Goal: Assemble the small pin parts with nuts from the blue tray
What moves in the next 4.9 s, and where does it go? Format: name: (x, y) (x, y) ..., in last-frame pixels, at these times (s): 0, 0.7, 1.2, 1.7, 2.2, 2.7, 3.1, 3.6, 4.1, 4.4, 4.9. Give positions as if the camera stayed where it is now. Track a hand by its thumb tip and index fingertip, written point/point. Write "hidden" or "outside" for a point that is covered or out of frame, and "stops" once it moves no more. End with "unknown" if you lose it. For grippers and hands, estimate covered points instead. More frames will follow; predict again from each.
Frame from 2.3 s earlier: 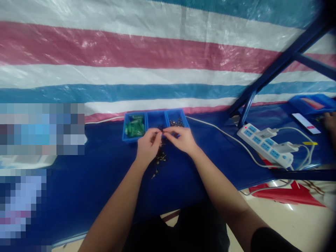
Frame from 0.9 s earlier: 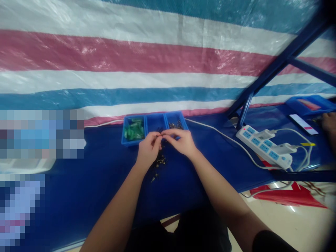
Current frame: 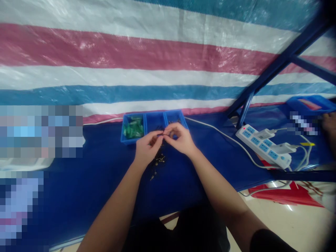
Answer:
small dark pin with brass tip: hidden hidden hidden hidden (168, 142) (169, 144) (163, 135) (164, 134) (163, 133) stops
left hand: (162, 138)/(162, 133) (158, 134)/(158, 133) (151, 132)/(153, 129) (153, 133)/(156, 131) (153, 133)/(155, 131) (154, 134)/(156, 132) (161, 139)/(162, 135) (164, 139)/(162, 137) (160, 137)/(159, 135) stops
right hand: (165, 137)/(166, 131) (165, 134)/(164, 128) (169, 132)/(166, 130) (167, 132)/(168, 131) (177, 142)/(170, 143) (174, 145)/(169, 146) (167, 138)/(164, 138) (168, 137)/(164, 136) (171, 132)/(166, 134) (171, 133)/(165, 134) (165, 135)/(162, 134)

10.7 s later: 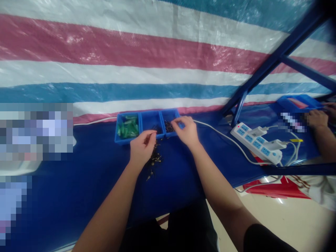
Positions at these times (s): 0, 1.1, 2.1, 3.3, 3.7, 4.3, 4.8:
small dark pin with brass tip: hidden hidden (172, 141) (160, 137) (158, 134) stops
right hand: (174, 123)/(173, 124) (171, 144)/(168, 140) (177, 143)/(173, 140) (162, 139)/(161, 139) (161, 137)/(157, 135) stops

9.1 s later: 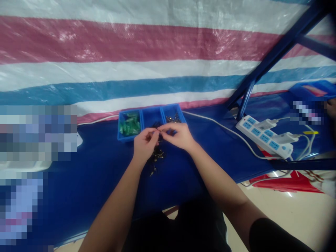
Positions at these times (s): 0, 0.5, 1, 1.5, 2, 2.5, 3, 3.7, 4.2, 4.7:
small dark pin with brass tip: (159, 130) (158, 130) (159, 131) (158, 129) (159, 128) (174, 117) hidden hidden hidden hidden
small dark pin with brass tip: hidden hidden hidden hidden hidden hidden hidden (162, 140) (161, 132) (160, 130)
left hand: (158, 133)/(158, 133) (158, 132)/(159, 132) (158, 131)/(160, 132) (157, 131)/(157, 132) (157, 131)/(159, 129) (155, 131)/(157, 129) (153, 130)/(156, 129) (151, 130)/(154, 129) (159, 135)/(159, 132) (158, 134)/(158, 130)
right hand: (163, 134)/(158, 131) (160, 134)/(158, 131) (160, 135)/(157, 130) (161, 132)/(158, 129) (161, 130)/(158, 127) (176, 118)/(174, 117) (181, 115)/(177, 114) (164, 143)/(162, 142) (163, 136)/(160, 134) (163, 133)/(160, 131)

